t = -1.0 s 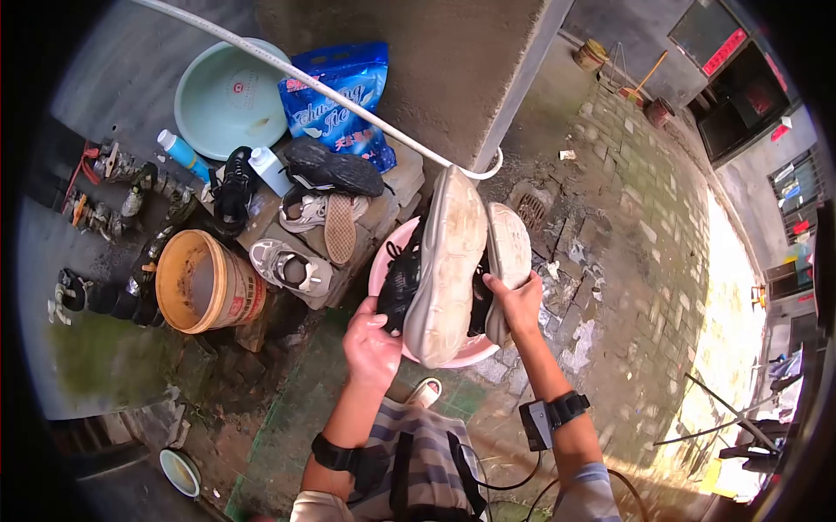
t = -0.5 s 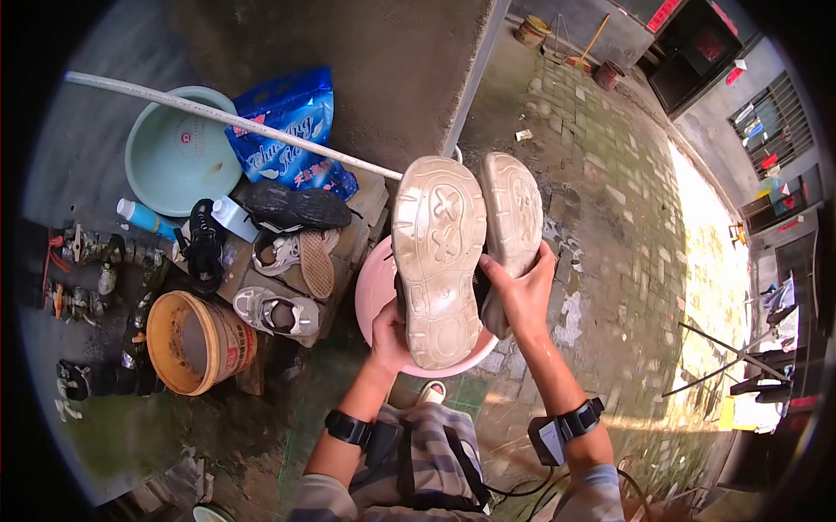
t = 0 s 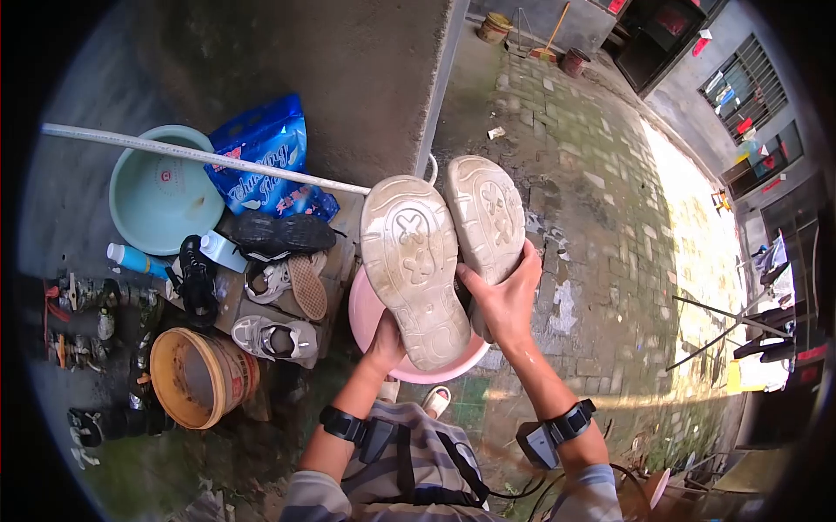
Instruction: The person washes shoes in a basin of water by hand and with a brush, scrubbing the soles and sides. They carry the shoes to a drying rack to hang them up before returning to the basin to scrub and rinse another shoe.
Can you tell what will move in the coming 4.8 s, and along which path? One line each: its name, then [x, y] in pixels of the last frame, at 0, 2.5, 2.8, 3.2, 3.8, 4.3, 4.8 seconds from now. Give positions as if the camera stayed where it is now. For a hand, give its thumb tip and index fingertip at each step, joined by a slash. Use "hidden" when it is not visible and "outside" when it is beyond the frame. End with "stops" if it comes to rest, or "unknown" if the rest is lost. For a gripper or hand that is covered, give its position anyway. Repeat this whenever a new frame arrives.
black sneaker with cream sole: [415, 271] hidden [380, 285] [394, 284] [395, 274] [383, 255] [389, 266]
black sneaker with cream sole: [486, 228] [474, 243] [472, 244] [474, 243] [474, 237] [482, 256] [481, 260]
right hand: [465, 270]/[523, 239] [454, 286]/[519, 260] [454, 290]/[519, 263] [453, 288]/[519, 260] [453, 278]/[516, 250] [468, 281]/[520, 260] unknown

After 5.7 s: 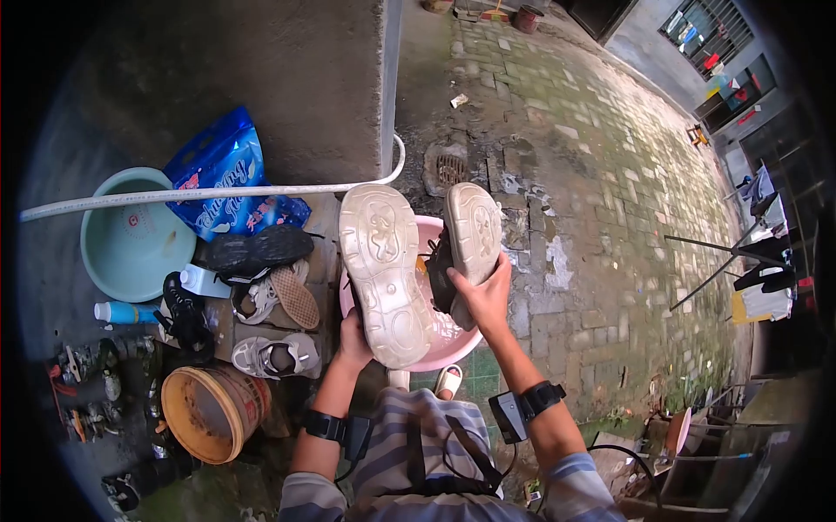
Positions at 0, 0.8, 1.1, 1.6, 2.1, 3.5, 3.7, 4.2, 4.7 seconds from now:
black sneaker with cream sole: [385, 274] [403, 263] [404, 267] [392, 269] [466, 216] [697, 236] [713, 244] [738, 249] [748, 258]
black sneaker with cream sole: [469, 244] [477, 233] [478, 238] [477, 238] [663, 342] [700, 391] [712, 353] [750, 292] [747, 280]
left hand: [362, 305]/[385, 292] [385, 299]/[392, 303] [381, 294]/[402, 288] [377, 293]/[403, 282] [455, 241]/[458, 222] [698, 230]/[696, 230] [713, 239]/[714, 241] [740, 249]/[738, 246] [751, 264]/[751, 264]
right hand: [452, 274]/[499, 248] [459, 269]/[513, 239] [460, 275]/[515, 246] [463, 275]/[515, 250] [653, 348]/[673, 355] [710, 392]/[699, 395] [722, 355]/[710, 352] [757, 297]/[750, 287] [752, 283]/[746, 275]

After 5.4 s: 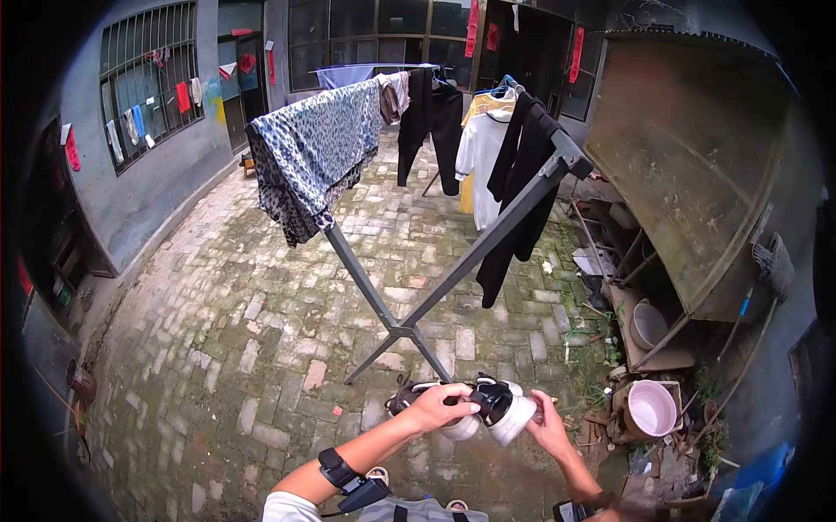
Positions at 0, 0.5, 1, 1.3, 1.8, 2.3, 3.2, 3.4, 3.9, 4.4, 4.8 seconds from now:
black sneaker with cream sole: [441, 407] [450, 396] [435, 384] [403, 400] [380, 398] [375, 402] [373, 403] [352, 401] [297, 381] [281, 338] [272, 314]
black sneaker with cream sole: [502, 406] [499, 388] [538, 350] [611, 259] [595, 220] [591, 211] [563, 208] stops
blue leopard-print garment: [311, 154] [311, 154] [311, 154] [311, 154] [311, 154] [311, 154] [311, 154] [311, 154] [311, 154] [310, 147] [321, 135]
left hand: [478, 410]/[477, 407] [466, 369]/[461, 377] [430, 355]/[442, 352] [399, 366]/[410, 367] [373, 367]/[383, 369] [369, 370]/[377, 373] [358, 369]/[367, 371] [334, 367]/[343, 369] [275, 350]/[284, 350] [260, 301]/[267, 304] [252, 273]/[257, 271]
right hand: [517, 421]/[531, 392] [486, 421]/[516, 378] [517, 385]/[572, 354] [586, 295]/[645, 273] [573, 236]/[634, 232] [566, 226]/[629, 221] [558, 276]/[605, 261] [494, 326]/[507, 316] [275, 153]/[284, 134] [288, 84]/[292, 87] [348, 103]/[356, 95]

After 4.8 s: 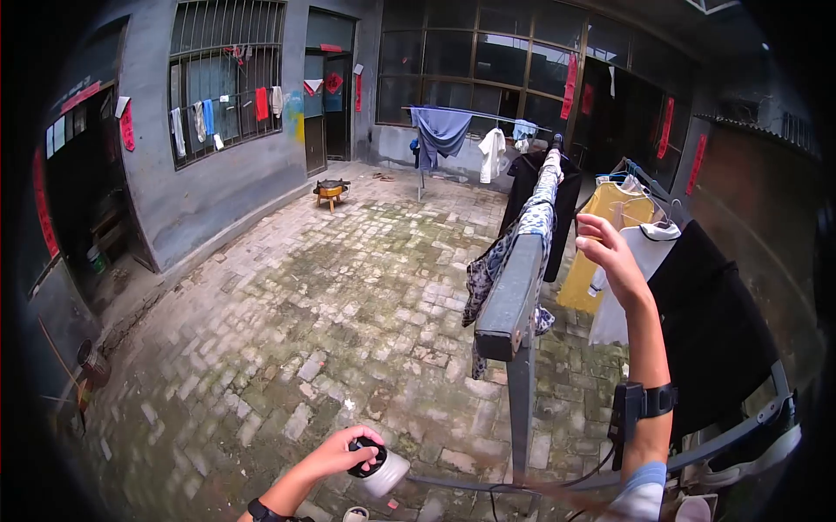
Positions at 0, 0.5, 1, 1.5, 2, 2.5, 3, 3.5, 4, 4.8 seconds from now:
black sneaker with cream sole: [379, 467] [364, 423] [474, 503] [532, 474] [506, 410] [510, 390] [508, 391] [489, 387] [489, 387] hidden
left hand: [375, 451]/[380, 444] [388, 406]/[397, 403] [493, 459]/[506, 452] [438, 391]/[463, 367] [415, 352]/[434, 354] [409, 368]/[426, 375] [394, 383]/[411, 390] [402, 446]/[413, 453] outside outside
right hand: [582, 241]/[581, 221] [406, 493]/[461, 446] outside/[504, 497] outside/[569, 499] [409, 462]/[546, 478] [428, 425]/[536, 454] [424, 420]/[526, 455] outside outside unknown

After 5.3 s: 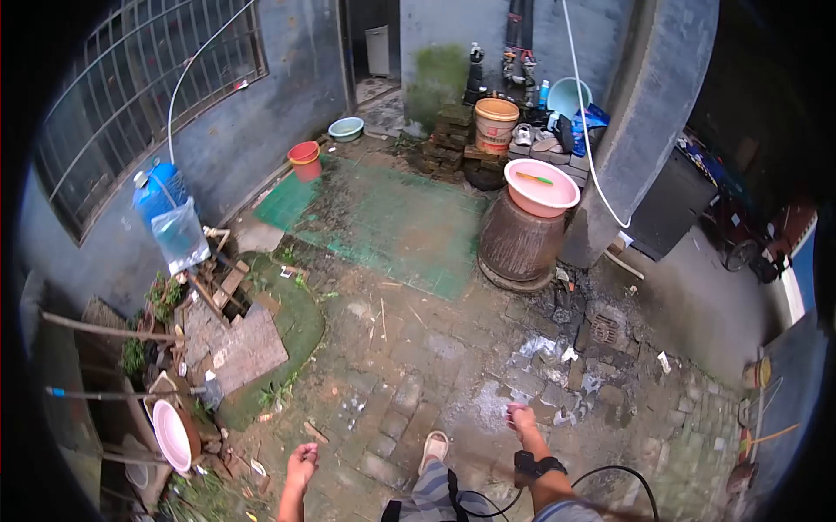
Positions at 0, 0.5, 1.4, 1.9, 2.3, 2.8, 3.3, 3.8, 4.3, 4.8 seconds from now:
white and grey sneaker: [522, 134] [522, 134] [522, 134] [522, 134] [522, 134] [523, 133] [538, 133] [546, 187] [547, 209] [552, 199]
left hand: [313, 448]/[315, 445] [272, 374]/[273, 377] [358, 196]/[360, 195] [414, 132]/[416, 133] [465, 128]/[468, 130] [485, 131]/[488, 134] [511, 130]/[515, 137] [539, 170]/[550, 172] [539, 201]/[551, 204] [534, 197]/[547, 198]
right hand: [510, 406]/[507, 404] [470, 269]/[469, 268] [511, 171]/[509, 172] [515, 153]/[514, 153] [515, 127]/[520, 127] [518, 137]/[520, 138] [524, 132]/[525, 135] [537, 185]/[533, 189] [536, 211]/[528, 220] [552, 194]/[552, 203]

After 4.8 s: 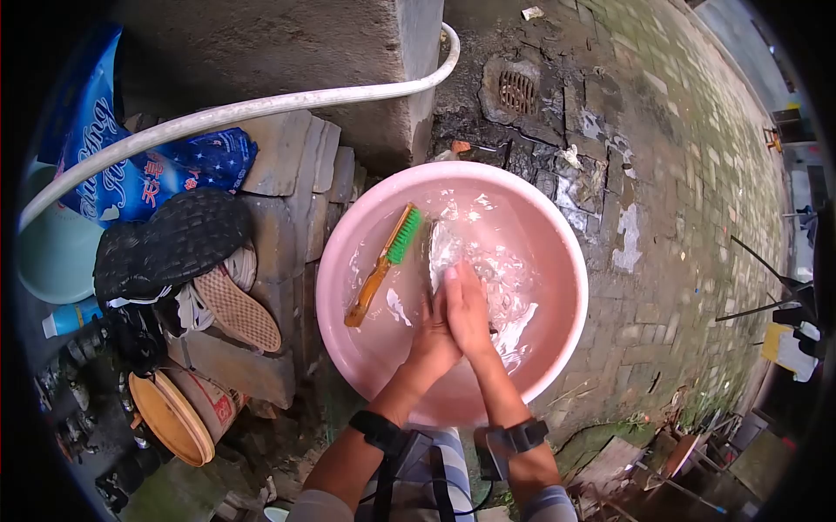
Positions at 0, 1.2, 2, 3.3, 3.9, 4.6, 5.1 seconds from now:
white and grey sneaker: [460, 264] [441, 301] [439, 290] [448, 304] [443, 314] [450, 322] [455, 327]
wooden brush with green bristles: [384, 264] [406, 264] [465, 308] [449, 306] [447, 305] [481, 285] [443, 252]
left hand: [469, 322]/[458, 280] [468, 372]/[465, 324] [431, 329]/[415, 286] [425, 326]/[428, 296] [422, 327]/[425, 295] [427, 334]/[424, 300] [432, 338]/[428, 310]
right hand: [459, 274]/[460, 260] [377, 301]/[395, 290] [471, 345]/[496, 300] [452, 329]/[466, 291] [452, 337]/[468, 305] [481, 319]/[500, 285] [456, 282]/[465, 248]

